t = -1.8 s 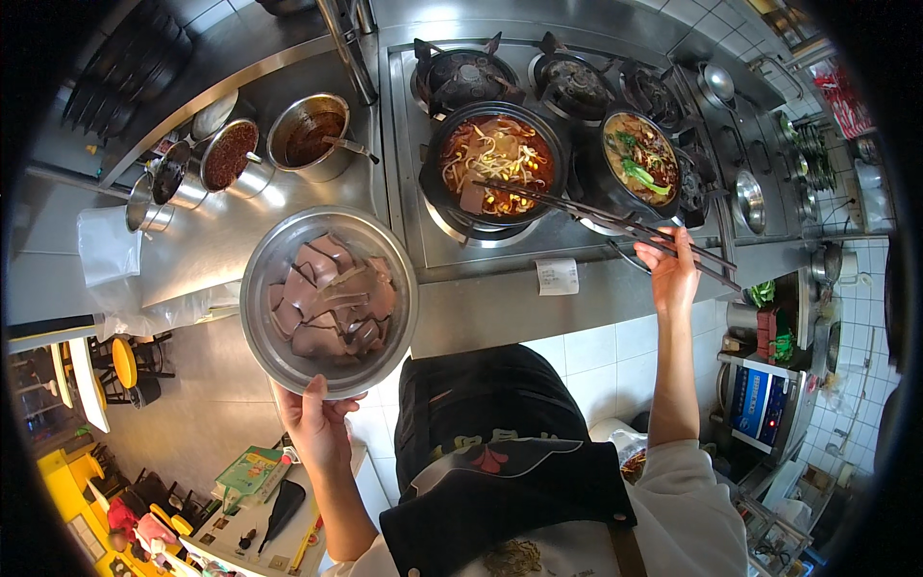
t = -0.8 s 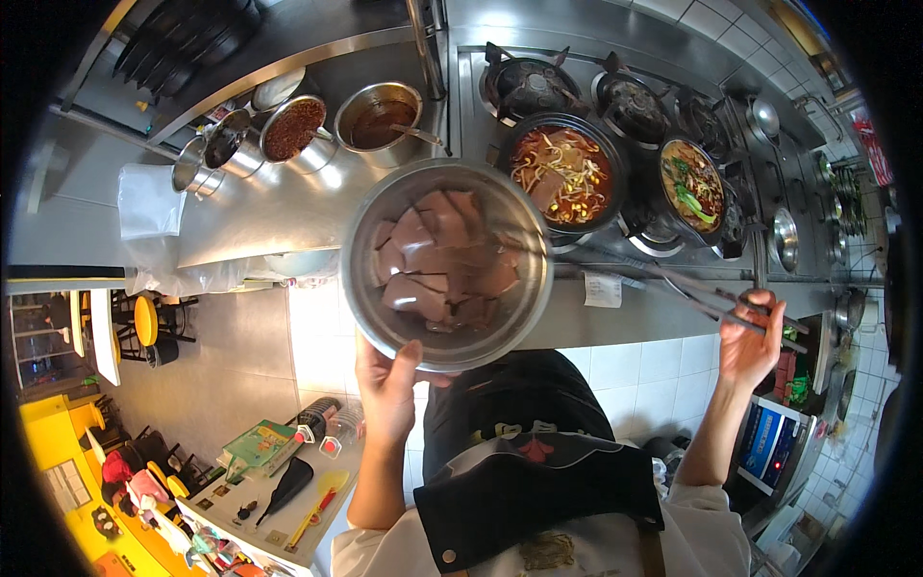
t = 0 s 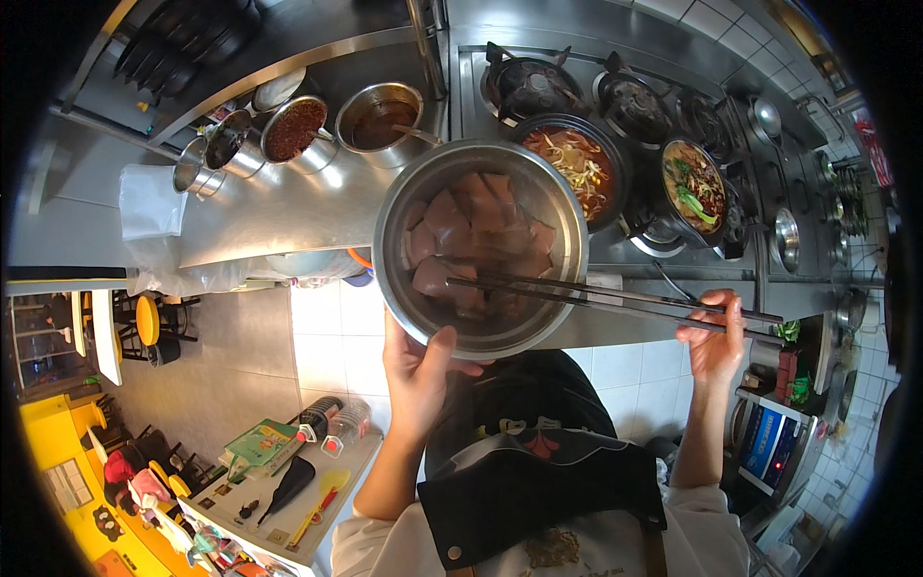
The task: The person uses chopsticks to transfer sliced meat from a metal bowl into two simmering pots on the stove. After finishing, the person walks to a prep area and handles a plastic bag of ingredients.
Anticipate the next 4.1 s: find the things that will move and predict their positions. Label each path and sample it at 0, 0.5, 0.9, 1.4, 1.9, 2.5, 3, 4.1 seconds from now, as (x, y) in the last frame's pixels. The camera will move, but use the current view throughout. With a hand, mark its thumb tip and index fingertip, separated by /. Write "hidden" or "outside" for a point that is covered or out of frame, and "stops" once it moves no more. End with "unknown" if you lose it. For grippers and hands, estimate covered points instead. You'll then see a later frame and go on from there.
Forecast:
metal bowl of sliced meat: (480, 250) (487, 240) (479, 241) (411, 257) (404, 260) (404, 264) (417, 270) (417, 273)
pair of long dark chopsticks: (620, 300) (626, 295) (700, 257) (699, 232) (680, 264) (683, 272) (688, 253) (679, 221)
brown meat slice: (461, 286) (473, 280) (527, 200) (553, 182) (556, 191) (557, 198) stops
left hand: (451, 329)/(424, 285) (455, 322)/(428, 274) (449, 308)/(434, 270) (391, 320)/(377, 295) (381, 321)/(369, 299) (381, 326)/(368, 302) (396, 333)/(382, 308) (395, 338)/(381, 313)
right hand: (741, 301)/(712, 298) (753, 300)/(724, 295) (811, 304)/(793, 286) (784, 266)/(761, 252) (751, 277)/(725, 269) (756, 286)/(732, 275) (765, 284)/(743, 270) (755, 234)/(733, 231)

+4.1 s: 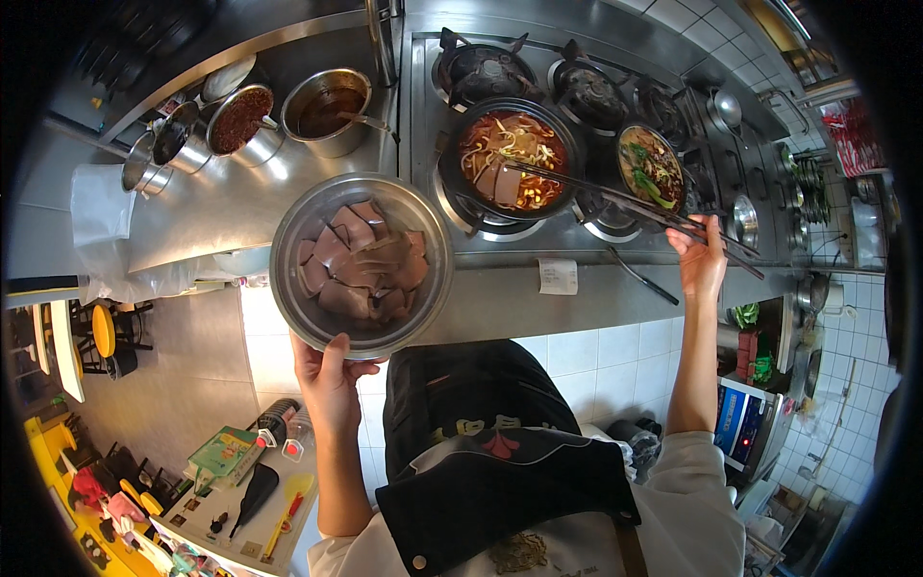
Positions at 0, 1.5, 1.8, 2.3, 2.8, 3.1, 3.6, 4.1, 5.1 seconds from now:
metal bowl of sliced meat: (362, 265) (486, 286) (490, 275) (427, 289) (414, 291) (414, 289) (419, 284) (436, 281) (453, 271)
pair of long dark chopsticks: (636, 206) (632, 248) (642, 230) (649, 222) (624, 229) (626, 229) (667, 192) (668, 241) (654, 245)
brown meat slice: hidden (470, 253) (485, 206) (527, 169) (510, 183) stops
left hand: (341, 336)/(327, 309) (410, 338)/(401, 261) (421, 329)/(412, 263) (379, 345)/(371, 305) (368, 348)/(361, 314) (369, 346)/(362, 312) (375, 339)/(365, 303) (383, 342)/(370, 287) (389, 330)/(381, 274)
right hand: (716, 219)/(693, 216) (750, 235)/(721, 230) (750, 237)/(725, 231) (727, 240)/(704, 235) (697, 243)/(675, 241) (701, 244)/(678, 242) (745, 182)/(716, 184) (791, 224)/(754, 217) (771, 253)/(745, 243)

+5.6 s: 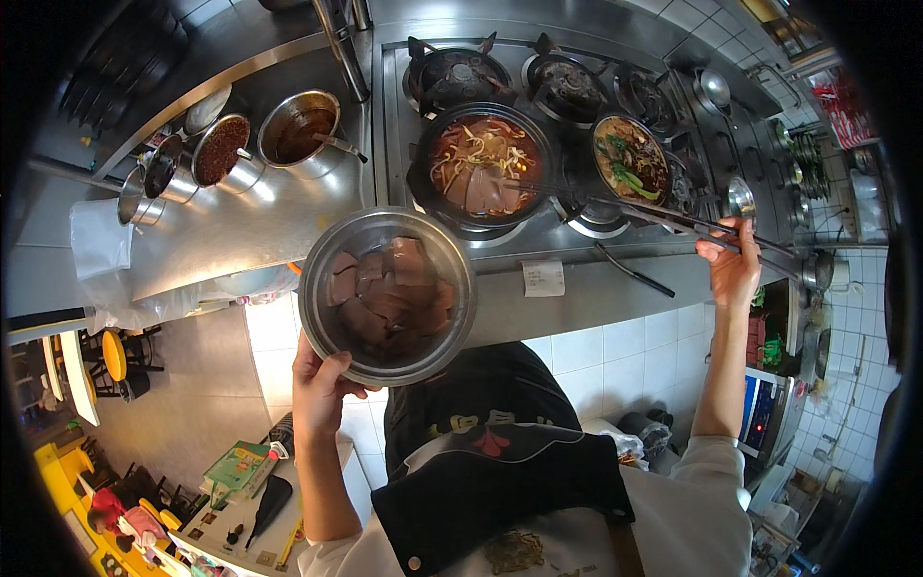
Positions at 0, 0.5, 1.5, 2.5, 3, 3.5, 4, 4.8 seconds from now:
metal bowl of sliced meat: (388, 296) (387, 298) (406, 295) (496, 256) (476, 331) (456, 372) (461, 367) (507, 304)
pair of long dark chopsticks: (660, 216) (631, 197) (618, 285) (672, 198) (664, 120) (629, 108) (621, 99) (671, 247)
brown meat slice: hidden hidden hidden (499, 215) (520, 188) (512, 193) stops
left hand: (346, 354)/(337, 318) (348, 356)/(340, 323) (356, 365)/(345, 316) (482, 344)/(444, 304) (495, 396)/(448, 379) (481, 432)/(440, 422) (488, 428)/(447, 419) (533, 385)/(472, 367)
right hand: (751, 223)/(723, 218) (716, 198)/(691, 198) (741, 277)/(703, 272) (775, 183)/(746, 179) (748, 85)/(721, 89) (684, 57)/(662, 72) (704, 60)/(677, 65) (763, 241)/(738, 236)

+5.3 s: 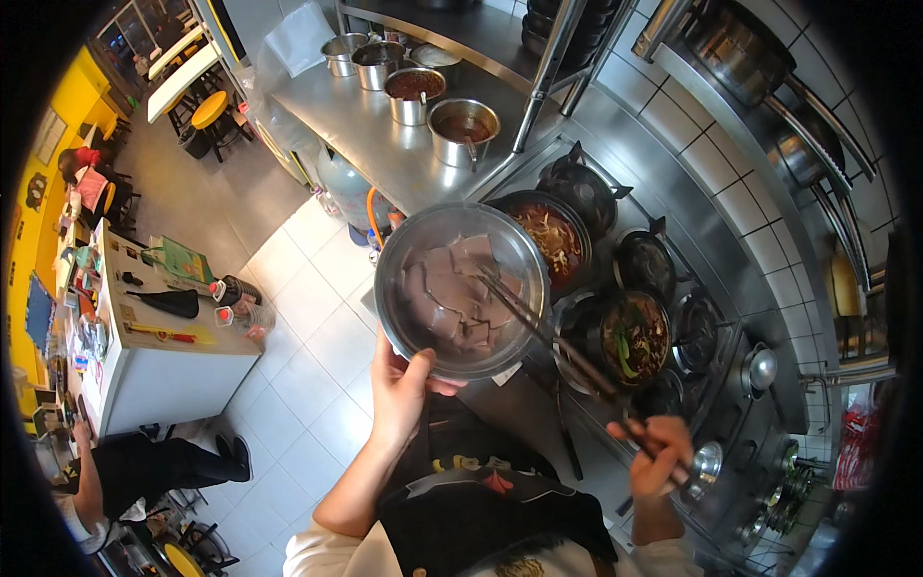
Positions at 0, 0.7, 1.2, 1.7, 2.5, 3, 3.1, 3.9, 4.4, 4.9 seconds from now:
metal bowl of sliced meat: (461, 291) (407, 312) (393, 318) (395, 317) (452, 308) (460, 303) (468, 306) (485, 308) (486, 318) (475, 288)
pair of long dark chopsticks: (594, 381) (663, 318) (647, 320) (647, 324) (635, 362) (639, 357) (638, 359) (670, 342) (657, 334) (649, 393)
brown meat slice: (477, 265) (546, 265) (543, 276) (543, 274) hidden hidden hidden hidden hidden hidden
left hand: (427, 355)/(409, 308) (380, 367)/(363, 335) (367, 374)/(350, 345) (368, 373)/(348, 341) (413, 373)/(398, 327) (416, 365)/(400, 318) (422, 363)/(402, 315) (438, 354)/(412, 296) (431, 368)/(419, 311) (429, 355)/(415, 305)
right hand: (661, 447)/(648, 430) (725, 331)/(703, 327) (707, 329)/(686, 327) (705, 336)/(684, 332) (707, 383)/(681, 375) (710, 373)/(688, 366) (714, 360)/(692, 358) (728, 332)/(708, 329) (742, 344)/(717, 339) (695, 435)/(689, 415)

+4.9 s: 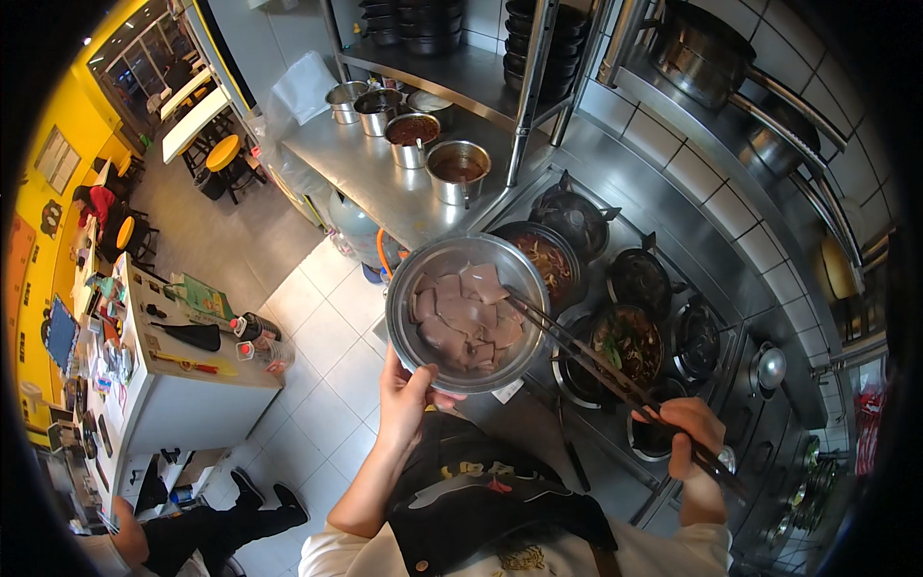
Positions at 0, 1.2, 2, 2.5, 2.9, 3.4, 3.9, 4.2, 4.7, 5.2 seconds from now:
metal bowl of sliced meat: (467, 312) (474, 330) (442, 322) (388, 344) (398, 341) (393, 343) (394, 342) (396, 341) (407, 338) (473, 319)
pair of long dark chopsticks: (627, 392) (645, 331) (666, 284) (658, 298) (657, 288) (661, 283) (658, 285) (647, 266) (642, 261) (609, 333)
brown meat slice: hidden (486, 297) (544, 272) (542, 307) (543, 308) (542, 312) (544, 313) (542, 302) hidden hidden
left hand: (430, 370)/(416, 329) (419, 382)/(415, 337) (409, 366)/(399, 337) (361, 391)/(349, 364) (368, 387)/(356, 362) (366, 390)/(354, 363) (368, 390)/(355, 364) (369, 390)/(355, 362) (378, 386)/(364, 359) (432, 375)/(418, 336)
right hand: (675, 428)/(669, 410) (746, 332)/(721, 329) (744, 282)/(720, 282) (726, 274)/(707, 281) (718, 259)/(699, 267) (721, 241)/(704, 254) (722, 239)/(706, 251) (703, 230)/(687, 240) (721, 234)/(700, 238) (714, 321)/(684, 322)

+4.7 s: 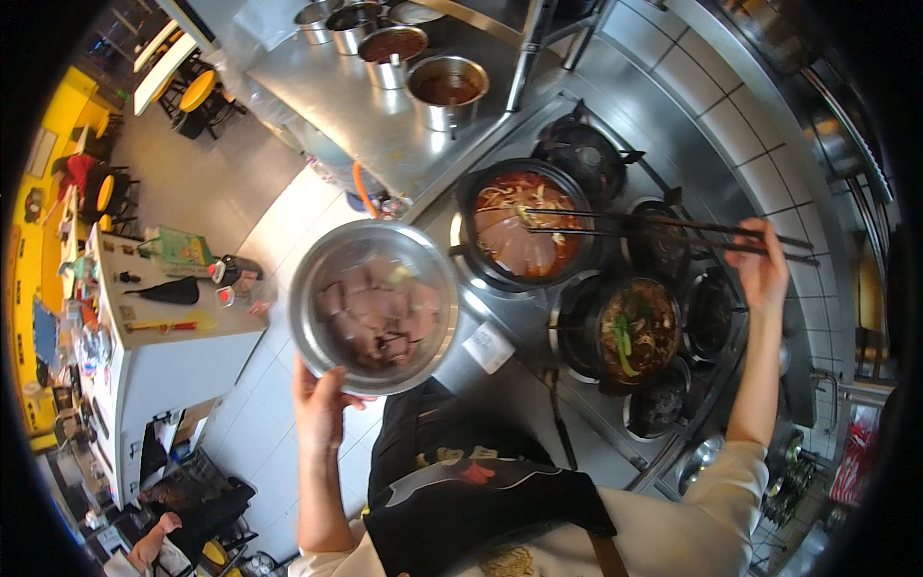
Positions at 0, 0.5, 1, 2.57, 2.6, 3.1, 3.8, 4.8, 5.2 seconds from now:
metal bowl of sliced meat: (374, 307) (451, 298) (451, 284) (389, 308) (390, 309) (425, 310) (472, 317) (434, 310) (383, 310)
pair of long dark chopsticks: (672, 231) (627, 335) (606, 402) (663, 260) (664, 261) (677, 275) (640, 334) (660, 311) (674, 326)
brown meat slice: hidden hidden (450, 274) (551, 242) (552, 243) hidden hidden hidden (559, 247)
left hand: (340, 371)/(324, 334) (397, 372)/(381, 316) (406, 360)/(384, 301) (362, 374)/(342, 336) (361, 374)/(342, 337) (383, 379)/(370, 336) (421, 390)/(403, 329) (390, 371)/(376, 324) (349, 372)/(333, 335)
right hand: (772, 224)/(746, 220) (757, 354)/(721, 342) (681, 484)/(675, 448) (730, 256)/(707, 258) (733, 257)/(710, 259) (790, 299)/(766, 288) (753, 367)/(724, 354) (751, 372)/(729, 358) (733, 371)/(714, 355)

